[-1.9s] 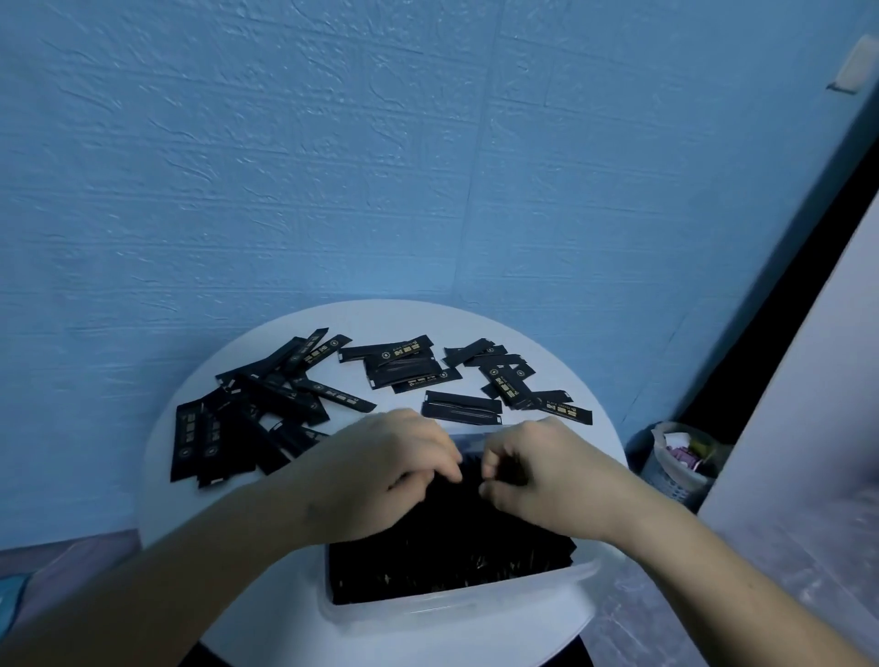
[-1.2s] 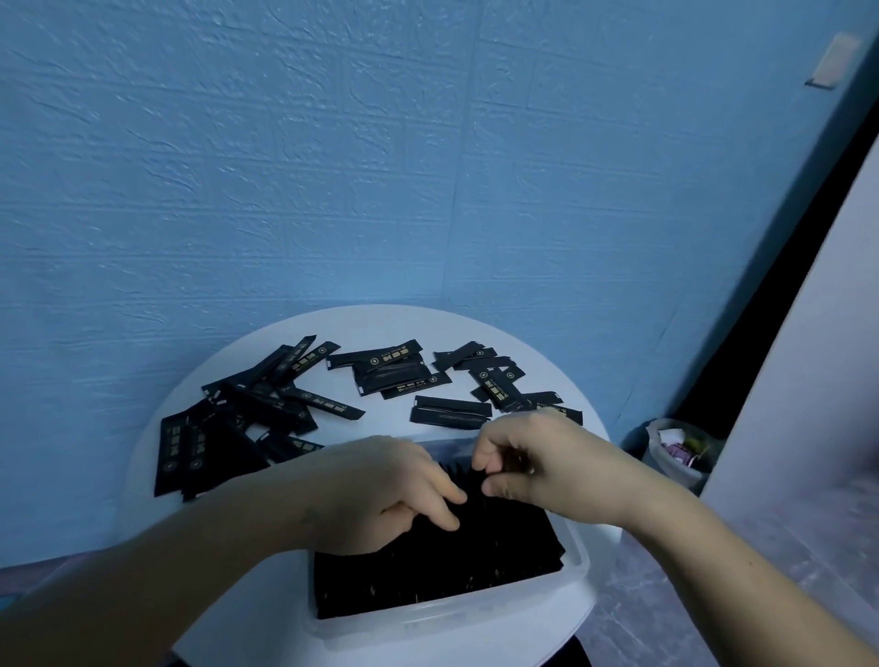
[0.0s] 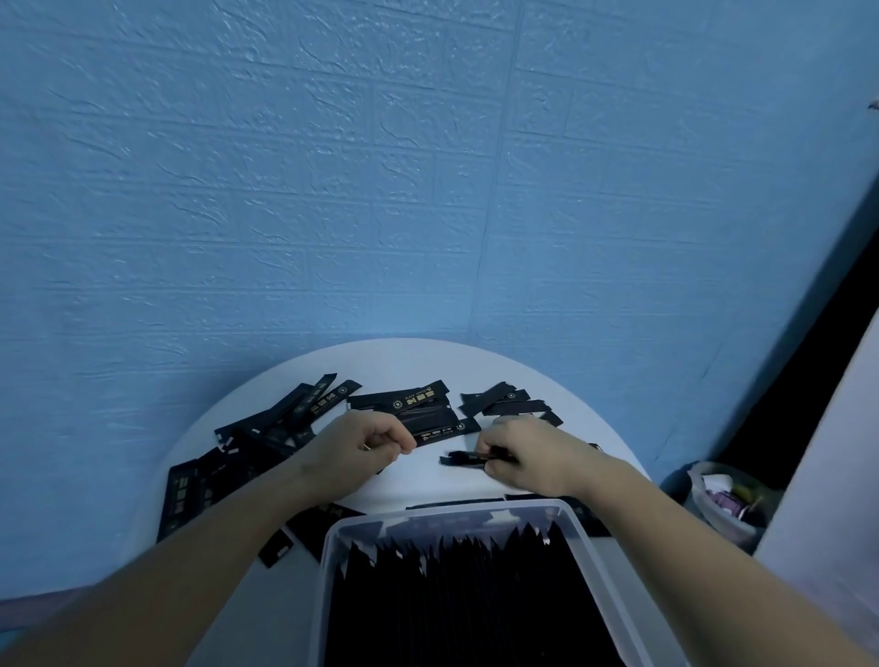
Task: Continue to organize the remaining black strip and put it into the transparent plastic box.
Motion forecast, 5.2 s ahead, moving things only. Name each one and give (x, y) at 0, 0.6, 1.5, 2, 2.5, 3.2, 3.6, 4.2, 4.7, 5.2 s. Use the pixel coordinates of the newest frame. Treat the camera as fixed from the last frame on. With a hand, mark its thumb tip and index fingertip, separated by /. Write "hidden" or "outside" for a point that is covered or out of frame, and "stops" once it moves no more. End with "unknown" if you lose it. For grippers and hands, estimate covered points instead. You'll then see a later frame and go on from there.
small bunch of black sachets: (474, 458) (454, 415) (450, 424) (449, 415) (496, 404) (503, 553) (501, 568) (512, 546) (541, 564) (542, 583)
pair of black sachets with gold print: (405, 399) (399, 400) (408, 400) (420, 405) (393, 367) (396, 626) (418, 610) (428, 577) (428, 568) (418, 562)
left hand: (392, 448)/(413, 452) (412, 433)/(416, 408) (389, 405)/(406, 388) (428, 433)/(433, 417) (390, 399)/(394, 364) (404, 659)/(385, 575) outside/(413, 578) (405, 587)/(410, 553) (411, 571)/(390, 576) (394, 569)/(379, 572)
right hand: (490, 463)/(496, 464) (460, 416)/(448, 414) (461, 425)/(447, 415) (452, 413)/(442, 407) (495, 401)/(495, 409) (500, 595)/(501, 534) (484, 616)/(512, 577) (487, 564)/(554, 578) (525, 577)/(564, 572) (509, 611)/(537, 599)

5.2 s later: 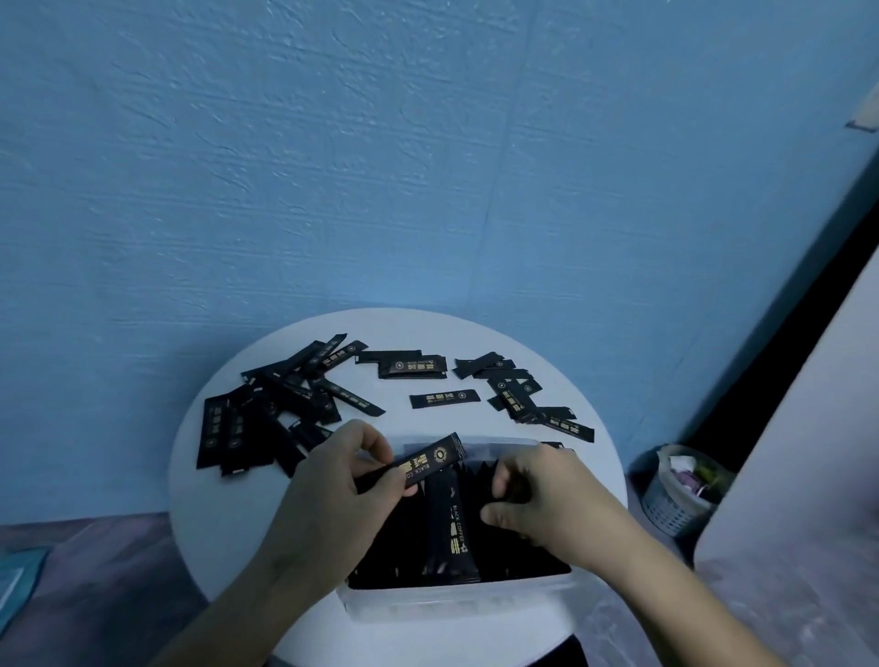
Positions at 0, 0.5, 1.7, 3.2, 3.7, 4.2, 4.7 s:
small bunch of black sachets: (510, 492) (501, 502) (490, 488) (462, 497) (493, 492) (506, 501) hidden
pair of black sachets with gold print: (416, 465) (423, 462) (446, 520) hidden hidden hidden hidden
left hand: (398, 468)/(387, 466) (408, 463)/(394, 462) (411, 466)/(434, 453) stops
right hand: (482, 511)/(505, 503) (515, 483)/(494, 485) (508, 496)/(502, 486) (482, 516)/(475, 476) (509, 521)/(499, 503) (493, 510)/(501, 513) (471, 482)/(459, 490)

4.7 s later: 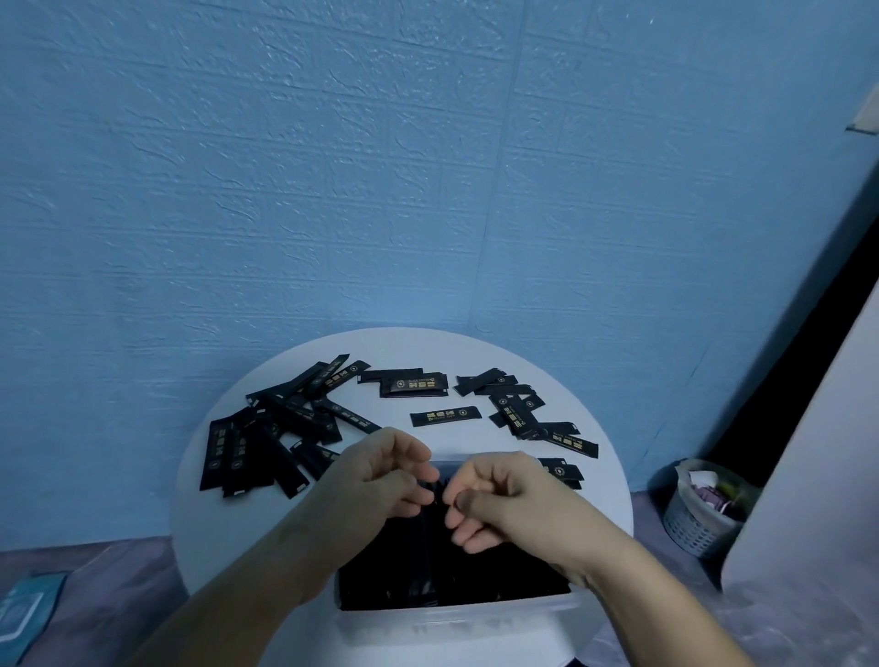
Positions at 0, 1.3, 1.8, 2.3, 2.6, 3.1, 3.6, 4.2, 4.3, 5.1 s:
left hand: (405, 482)/(426, 465) (399, 485)/(413, 468) (392, 527)/(402, 479) (369, 559)/(386, 479) (370, 552)/(386, 479) (369, 552)/(387, 480) (368, 553)/(389, 484) (370, 555)/(391, 488) (367, 554)/(392, 493) (377, 547)/(405, 509)
right hand: (464, 500)/(451, 508) (423, 523)/(449, 479) (415, 520)/(428, 517) (403, 527)/(422, 495) (406, 531)/(422, 503) (419, 535)/(428, 511) (433, 536)/(426, 528) (427, 525)/(433, 512) (427, 526)/(440, 507) (420, 529)/(429, 498)

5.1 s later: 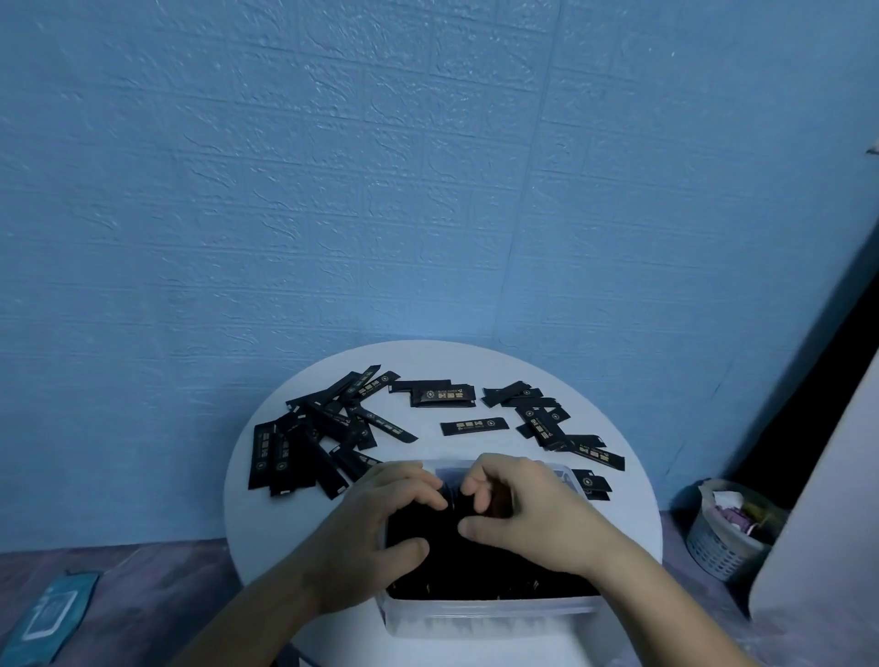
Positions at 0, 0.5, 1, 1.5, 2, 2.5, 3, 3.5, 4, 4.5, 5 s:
left hand: (422, 545)/(447, 510) (415, 556)/(440, 510) (412, 545)/(441, 520) (432, 548)/(452, 513) (435, 539)/(460, 495) (445, 551)/(458, 534) (445, 555)/(456, 524) (462, 570)/(458, 520) (460, 572)/(467, 511) (428, 531)/(473, 519) (451, 530)/(491, 518)
right hand: (461, 529)/(468, 501) (519, 484)/(524, 485) (514, 497)/(502, 500) (481, 539)/(474, 526) (469, 525)/(463, 512) (472, 528)/(463, 509) (468, 557)/(458, 541) (465, 572)/(460, 533) (471, 564)/(464, 530) (540, 476)/(532, 479) (543, 473)/(537, 478)

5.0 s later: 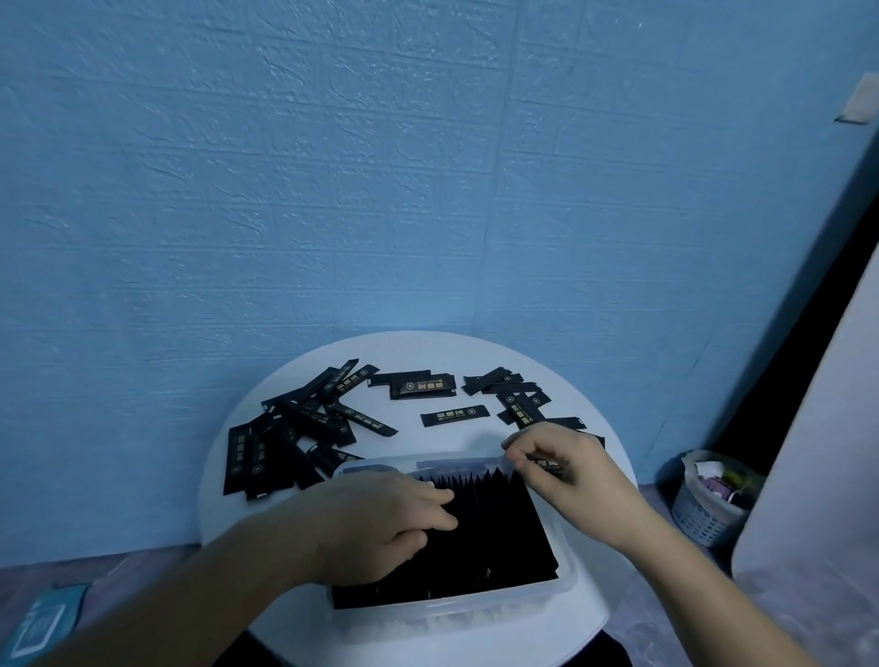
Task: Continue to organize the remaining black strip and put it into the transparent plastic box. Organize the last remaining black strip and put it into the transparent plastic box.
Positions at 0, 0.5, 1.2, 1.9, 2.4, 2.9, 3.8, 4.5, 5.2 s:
small stack of black sachets: (548, 466) (556, 462) (537, 456) (426, 478) (373, 506) (382, 484) (345, 520) (301, 543) (292, 550)
left hand: (427, 525)/(468, 509) (418, 475)/(436, 472) (362, 464)/(388, 460) (379, 475)/(391, 462) (373, 497)/(385, 484) (363, 486)/(369, 488) (351, 459)/(365, 474) (349, 511)/(361, 519) (375, 552)/(373, 513)
right hand: (521, 461)/(514, 467) (548, 477)/(546, 461) (548, 475)/(548, 464) (434, 483)/(455, 493) (393, 515)/(417, 519) (408, 484)/(429, 511) (373, 534)/(384, 486) (356, 527)/(369, 505) (386, 509)/(378, 497)

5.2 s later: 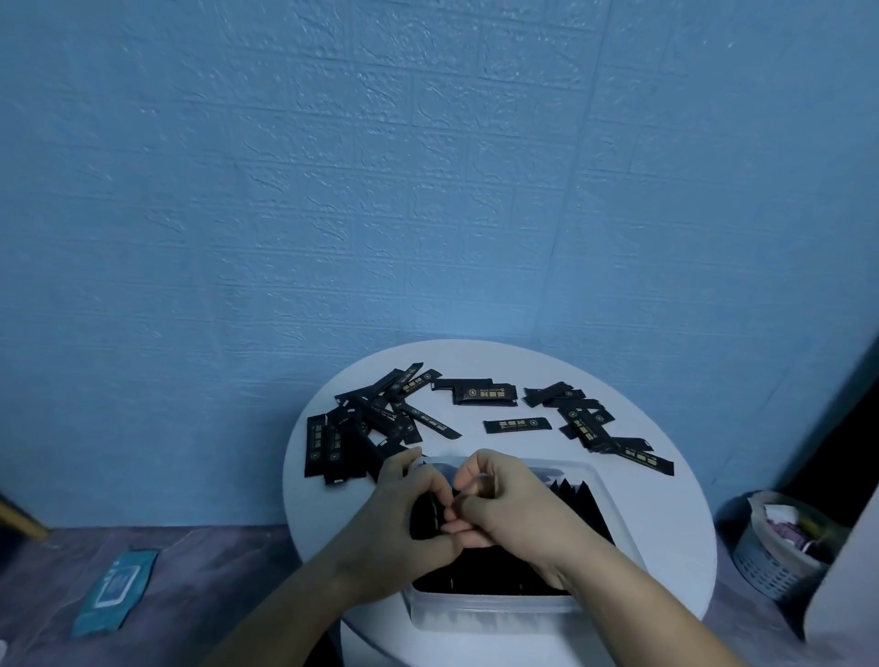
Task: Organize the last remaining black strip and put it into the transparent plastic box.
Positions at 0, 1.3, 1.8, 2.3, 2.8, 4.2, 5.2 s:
single black sachet with gold print: (518, 425) (508, 424) (509, 439) (456, 526) (442, 511) hidden hidden
few overlapping black sachets: (641, 455) (641, 455) (641, 455) (641, 455) (641, 455) (620, 456) (472, 494)
left hand: (453, 543)/(451, 507) (442, 540)/(464, 500) (442, 543)/(464, 484) (448, 545)/(456, 467) (458, 540)/(462, 488) (465, 533)/(468, 494) (474, 529)/(456, 441)
right hand: (462, 505)/(455, 492) (514, 429)/(502, 423) (488, 422)/(501, 412) (448, 511)/(464, 500) (445, 520)/(455, 510) (620, 473)/(613, 463) (495, 512)/(501, 506)

